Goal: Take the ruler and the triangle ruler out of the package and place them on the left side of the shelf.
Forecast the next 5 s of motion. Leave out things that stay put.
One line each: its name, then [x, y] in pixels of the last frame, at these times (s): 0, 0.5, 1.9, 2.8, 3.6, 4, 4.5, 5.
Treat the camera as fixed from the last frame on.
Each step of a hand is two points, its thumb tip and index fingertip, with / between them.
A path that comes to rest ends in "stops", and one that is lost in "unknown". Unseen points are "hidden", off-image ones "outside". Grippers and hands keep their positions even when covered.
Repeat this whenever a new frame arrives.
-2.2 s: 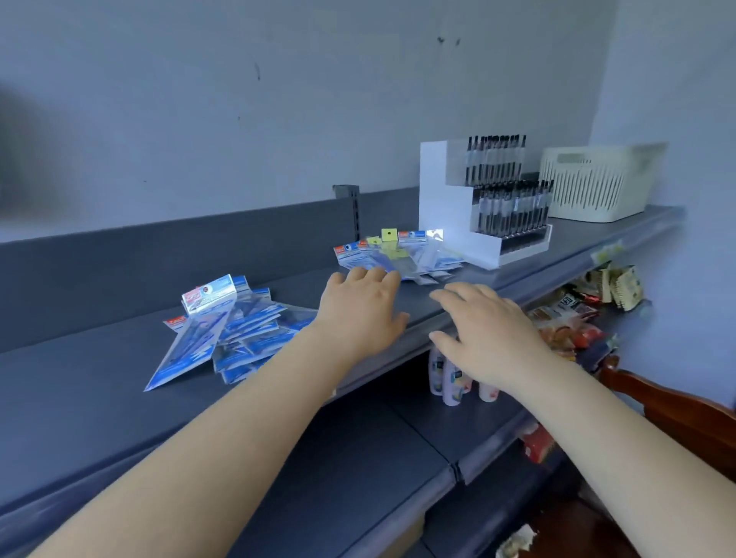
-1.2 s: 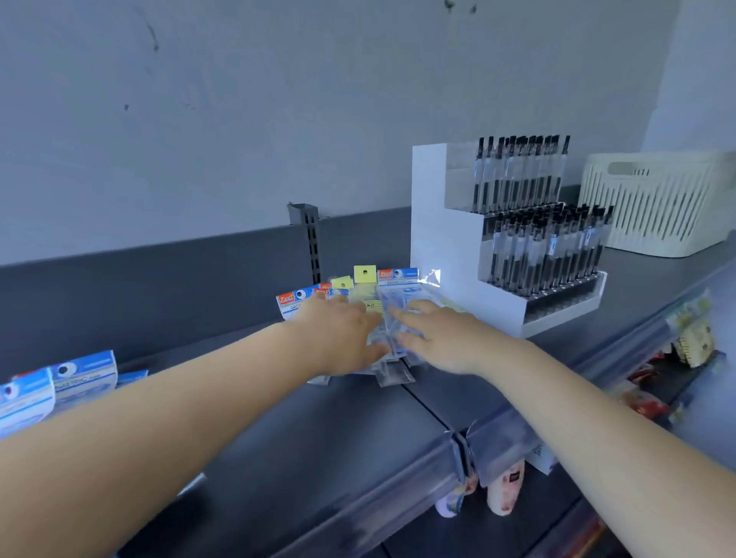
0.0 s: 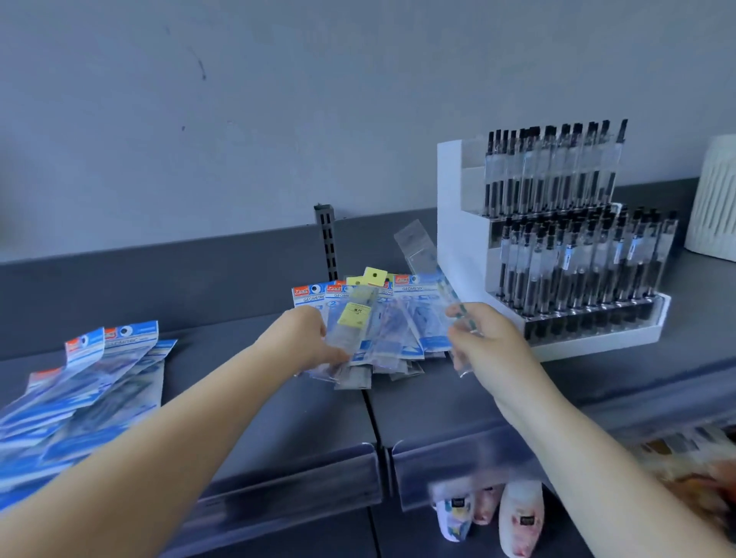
clear ruler in yellow-tab sleeve: [351, 324] [261, 312] outside outside outside stops
clear ruler in transparent sleeve: [437, 293] [323, 313] outside outside hidden hidden hidden hidden
left hand: [344, 355]/[321, 347] [243, 350]/[238, 369] outside outside outside outside [103, 463]/[136, 388] [285, 374]/[292, 338]
right hand: [454, 328]/[439, 317] [316, 353]/[311, 331] outside outside outside outside [100, 479]/[158, 405] [301, 378]/[322, 347]

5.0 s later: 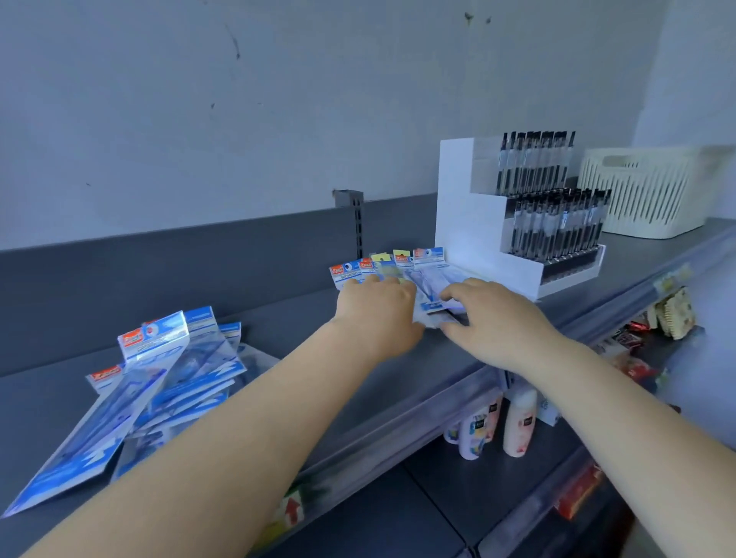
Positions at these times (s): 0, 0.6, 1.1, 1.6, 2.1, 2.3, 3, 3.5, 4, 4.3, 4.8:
clear ruler with yellow label: hidden [413, 288] [397, 287] [382, 279] [214, 304] outside hidden hidden hidden outside hidden
purple-tinted ruler in clear sleeve: hidden hidden hidden [456, 249] [296, 301] [93, 391] outside outside hidden hidden hidden
left hand: [421, 314]/[404, 290] [427, 294]/[403, 278] [398, 304]/[374, 306] [356, 285]/[354, 294] [221, 386]/[216, 361] outside unknown
right hand: [437, 313]/[435, 292] [435, 293]/[445, 282] [464, 300]/[477, 289] [469, 263]/[468, 269] [298, 340]/[301, 323] [112, 455]/[104, 403] unknown

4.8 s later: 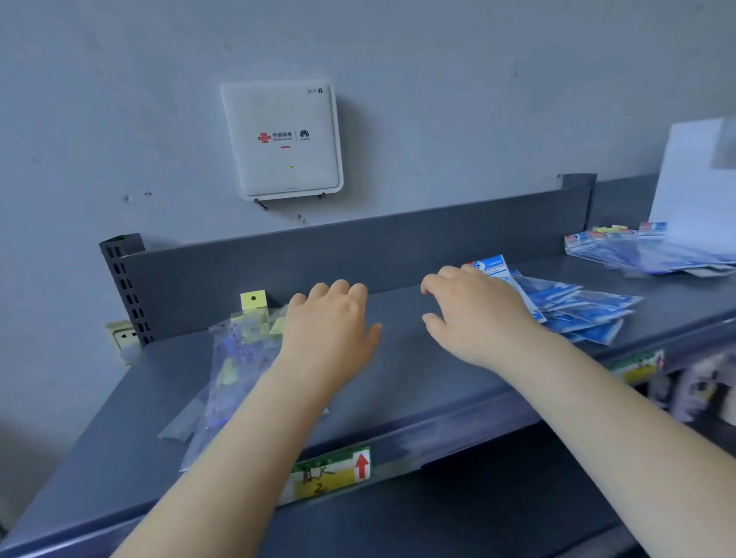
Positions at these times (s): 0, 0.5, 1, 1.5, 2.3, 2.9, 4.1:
blue triangle ruler packet: [730, 227] [730, 227] [730, 227] [730, 227] [730, 227] [701, 241] [562, 202]
clear ruler in yellow-tab sleeve: hidden hidden hidden hidden outside outside [631, 188]
left hand: [383, 310]/[362, 289] [617, 288]/[582, 269] [731, 278]/[687, 259] [733, 249]/[702, 242] [732, 254]/[707, 263] [683, 264]/[649, 255] [560, 255]/[567, 249]
right hand: [421, 299]/[422, 284] [650, 298]/[637, 277] outside outside outside outside [621, 249]/[623, 234]

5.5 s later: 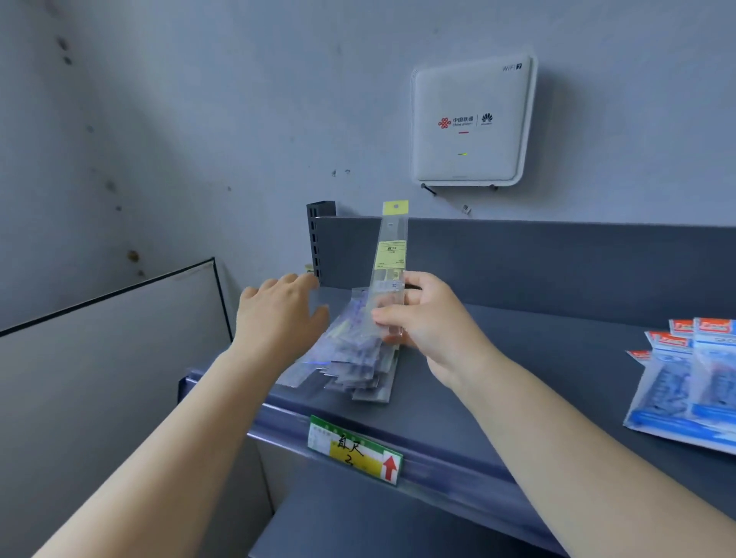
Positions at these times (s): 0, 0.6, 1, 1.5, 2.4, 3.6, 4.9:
clear ruler in yellow-tab sleeve: [390, 270] [365, 312] [365, 312] hidden hidden hidden hidden
left hand: [325, 297]/[316, 275] [364, 289]/[360, 271] [540, 328]/[522, 290] outside outside outside outside
right hand: [373, 314]/[383, 280] [401, 306]/[413, 288] [582, 351]/[593, 325] outside outside outside outside

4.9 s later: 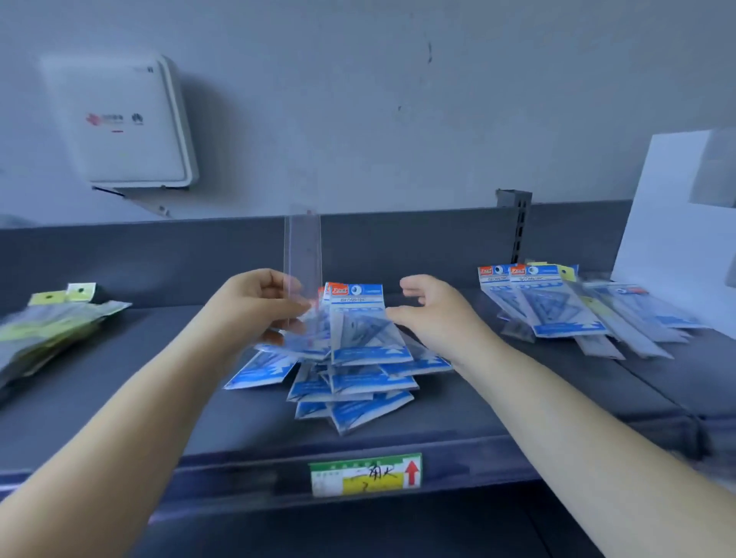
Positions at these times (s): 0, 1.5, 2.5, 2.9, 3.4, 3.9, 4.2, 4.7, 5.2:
clear ruler in transparent sleeve: [304, 282] outside hidden hidden hidden hidden hidden hidden hidden
blue triangle ruler packet: [554, 301] [554, 301] [554, 301] [554, 301] [554, 301] [554, 301] [557, 303] [534, 301] [511, 289]
clear ruler in yellow-tab sleeve: [609, 316] [609, 316] [609, 316] [609, 316] [609, 316] [609, 316] [616, 311] [627, 284] [635, 264]
left hand: [305, 308]/[303, 294] outside [324, 346]/[324, 308] [559, 378]/[550, 319] [635, 331]/[619, 288] [579, 303]/[558, 299] [587, 319]/[547, 294] [550, 318]/[499, 290] [512, 304]/[504, 300]
right hand: [386, 305]/[400, 272] [16, 356]/[51, 331] [366, 372]/[375, 333] [608, 402]/[606, 349] [672, 351]/[665, 317] [604, 321]/[615, 307] [625, 331]/[635, 309] [658, 298]/[639, 286] [652, 287]/[646, 274]

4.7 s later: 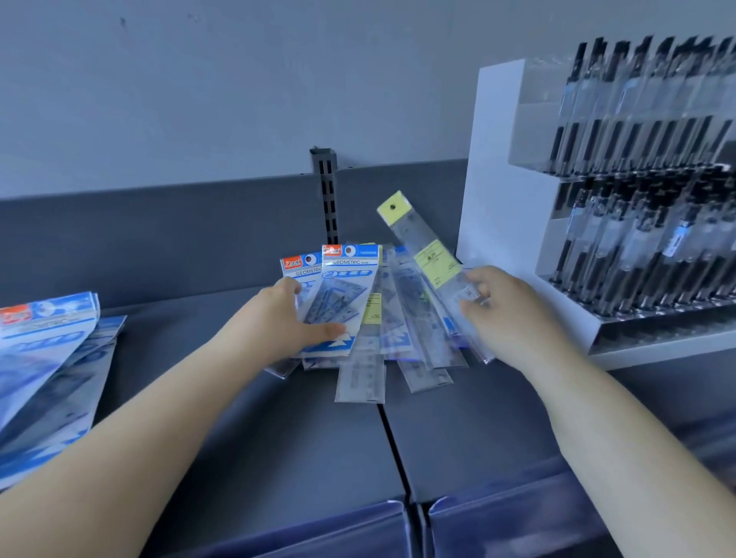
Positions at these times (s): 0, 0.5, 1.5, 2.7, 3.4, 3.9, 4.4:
blue triangle ruler packet: [342, 299] [309, 287] [22, 345] [62, 369] stops
clear ruler in yellow-tab sleeve: [440, 274] [432, 252] [46, 289] outside outside outside outside
left hand: [343, 326]/[299, 287] [296, 312]/[287, 306] outside outside outside outside outside
right hand: [466, 293]/[452, 276] [450, 283]/[438, 269] [46, 387]/[38, 360] outside outside outside outside

